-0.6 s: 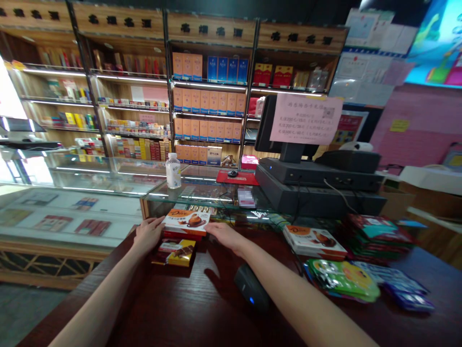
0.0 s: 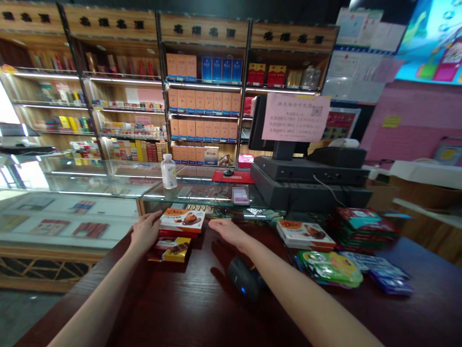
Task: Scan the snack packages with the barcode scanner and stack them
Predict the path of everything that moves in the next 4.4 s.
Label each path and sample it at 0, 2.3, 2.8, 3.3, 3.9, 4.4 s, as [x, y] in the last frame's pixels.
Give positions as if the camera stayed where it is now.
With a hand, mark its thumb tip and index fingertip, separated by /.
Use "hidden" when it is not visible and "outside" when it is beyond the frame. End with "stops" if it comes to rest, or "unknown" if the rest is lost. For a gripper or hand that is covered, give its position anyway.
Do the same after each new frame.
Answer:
white and orange Dove chocolate box: [305, 232] [310, 233] [311, 234] [312, 232] [276, 227] [247, 229]
right hand: [208, 223]/[203, 229] [330, 242]/[321, 232] [330, 242]/[323, 231] [327, 244]/[318, 232] [289, 240]/[281, 229] [260, 241]/[254, 232]

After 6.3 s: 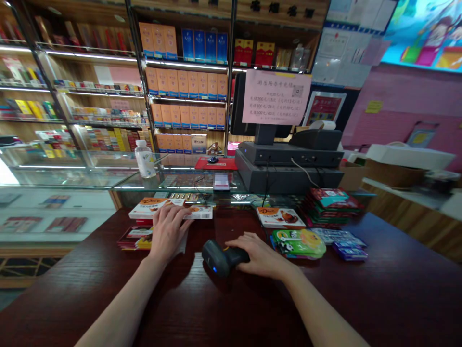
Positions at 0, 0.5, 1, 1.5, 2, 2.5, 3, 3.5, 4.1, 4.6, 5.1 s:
white and orange Dove chocolate box: [195, 211] [194, 211] [194, 212] [195, 212] [201, 214] [214, 215] [217, 215] [218, 209] [213, 201] [185, 195] [162, 199]
black handheld barcode scanner: [223, 258] [230, 239] [233, 242] [227, 254] [225, 258] stops
left hand: [191, 219]/[190, 214] [189, 220]/[191, 216] [188, 219]/[189, 215] [189, 219]/[192, 208] [189, 220]/[197, 211] [191, 220]/[199, 214] [189, 220]/[197, 214] [186, 218]/[195, 207] [190, 215]/[187, 200] [159, 206]/[158, 194] [134, 209]/[135, 198]
right hand: [237, 267]/[223, 246] [240, 254]/[232, 233] [242, 257]/[234, 236] [241, 268]/[229, 246] [237, 272]/[227, 245] [243, 228]/[242, 214] [248, 221]/[245, 219] [248, 220]/[243, 214] [240, 216]/[236, 208] [212, 212]/[211, 200] unknown

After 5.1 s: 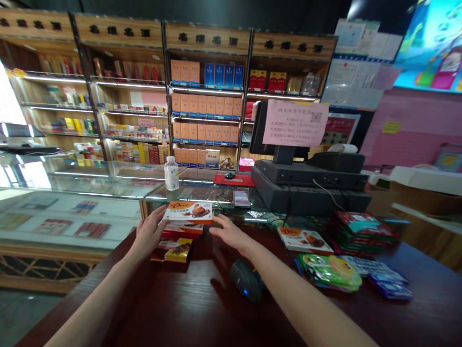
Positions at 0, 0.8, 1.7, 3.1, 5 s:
white and orange Dove chocolate box: [305, 240] [305, 240] [305, 240] [300, 239] [275, 231]
left hand: [165, 220]/[165, 209] [162, 221]/[164, 210] [163, 217]/[163, 202] [275, 233]/[280, 222] [258, 238]/[256, 216]

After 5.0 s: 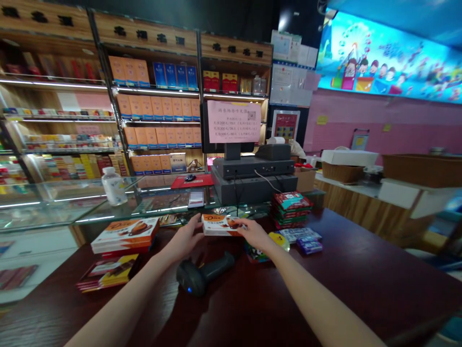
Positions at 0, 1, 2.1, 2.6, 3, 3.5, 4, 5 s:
white and orange Dove chocolate box: [222, 225] [189, 232] [180, 236] [179, 238] [182, 234] [182, 234] [180, 235] [172, 233]
black handheld barcode scanner: [201, 275] [201, 275] [201, 275] [201, 275] [201, 275] [201, 275] [200, 278] [216, 252]
left hand: [202, 235]/[203, 215] [167, 246]/[175, 236] [170, 246]/[181, 231] [184, 247]/[178, 225] [172, 244]/[171, 228] [171, 245]/[177, 240] [171, 245]/[176, 239] [164, 246]/[168, 240]
right hand: [239, 229]/[232, 223] [215, 238]/[208, 232] [207, 244]/[196, 236] [196, 247]/[191, 241] [203, 240]/[199, 235] [208, 243]/[201, 231] [209, 289]/[196, 266] [221, 265]/[214, 248]

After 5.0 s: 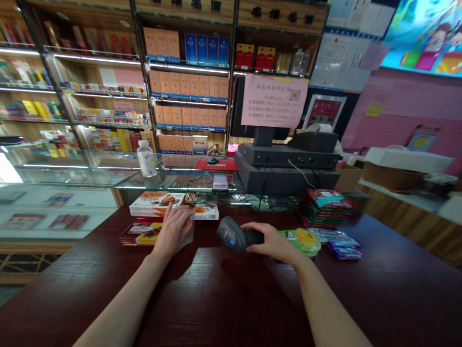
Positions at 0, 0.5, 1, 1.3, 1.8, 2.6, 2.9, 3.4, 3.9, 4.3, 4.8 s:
white and orange Dove chocolate box: [202, 210] [202, 210] [203, 211] [206, 213] [222, 218] [219, 210] [219, 204] [210, 198] [180, 190] [161, 193] [157, 196]
black handheld barcode scanner: [238, 236] [239, 238] [223, 253] stops
left hand: [191, 220]/[195, 216] [191, 220]/[195, 216] [190, 220]/[199, 210] [189, 219]/[197, 210] [195, 221]/[202, 213] [192, 214]/[192, 203] [194, 214]/[192, 205] [185, 209]/[185, 202] [154, 200]/[154, 195] [128, 202]/[134, 196] [121, 211]/[130, 199]
right hand: [247, 250]/[240, 232] [247, 252]/[240, 234] [234, 265]/[225, 246] [233, 252]/[228, 236] [244, 222]/[245, 209] [239, 222]/[239, 206] [240, 221]/[243, 202] [234, 219]/[233, 200] [203, 211]/[200, 192] [179, 210]/[176, 196] [173, 213]/[170, 200]

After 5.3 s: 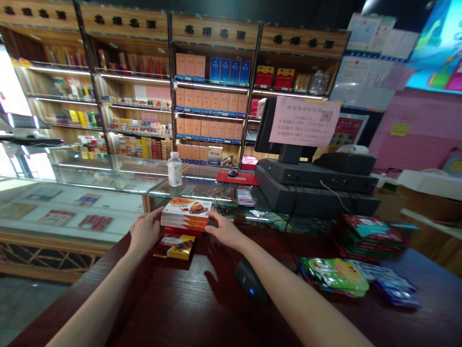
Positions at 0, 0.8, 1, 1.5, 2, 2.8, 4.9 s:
left hand: [155, 220]/[162, 209] [157, 219]/[160, 204] [163, 217]/[168, 201] [196, 217]/[202, 203] [235, 221]/[243, 213] [287, 233]/[294, 231] [354, 229]/[338, 227]
right hand: [206, 229]/[201, 215] [211, 229]/[207, 210] [218, 231]/[213, 213] [243, 234]/[238, 215] [279, 239]/[272, 222] [335, 248]/[324, 232] [394, 248]/[375, 244]

